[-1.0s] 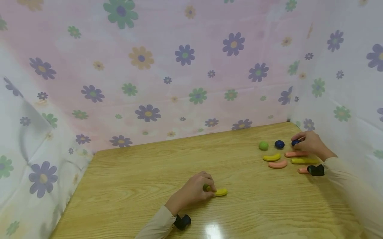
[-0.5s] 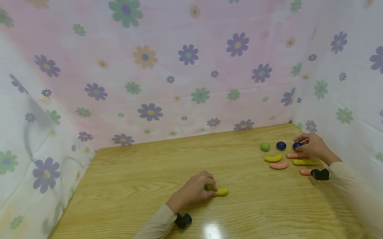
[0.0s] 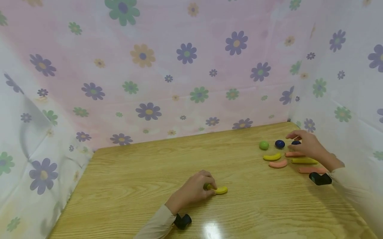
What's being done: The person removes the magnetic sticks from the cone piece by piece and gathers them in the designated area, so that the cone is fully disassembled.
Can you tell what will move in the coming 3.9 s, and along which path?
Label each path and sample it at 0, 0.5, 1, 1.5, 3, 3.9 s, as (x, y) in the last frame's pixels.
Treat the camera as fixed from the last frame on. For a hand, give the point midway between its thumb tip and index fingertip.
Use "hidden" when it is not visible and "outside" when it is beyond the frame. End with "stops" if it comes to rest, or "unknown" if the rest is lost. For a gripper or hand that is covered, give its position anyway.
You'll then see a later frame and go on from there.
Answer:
green magnetic ball: (208, 187) (204, 185) (203, 183) (205, 186) (239, 156) (249, 148)
curved yellow magnetic stick: (220, 191) (217, 190) (217, 188) (218, 189) (284, 176) (284, 174)
left hand: (220, 194) (214, 190) (213, 189) (214, 191) (248, 157) (256, 147)
right hand: (291, 143) (262, 159) (232, 189) (224, 190) (285, 178) (288, 175)

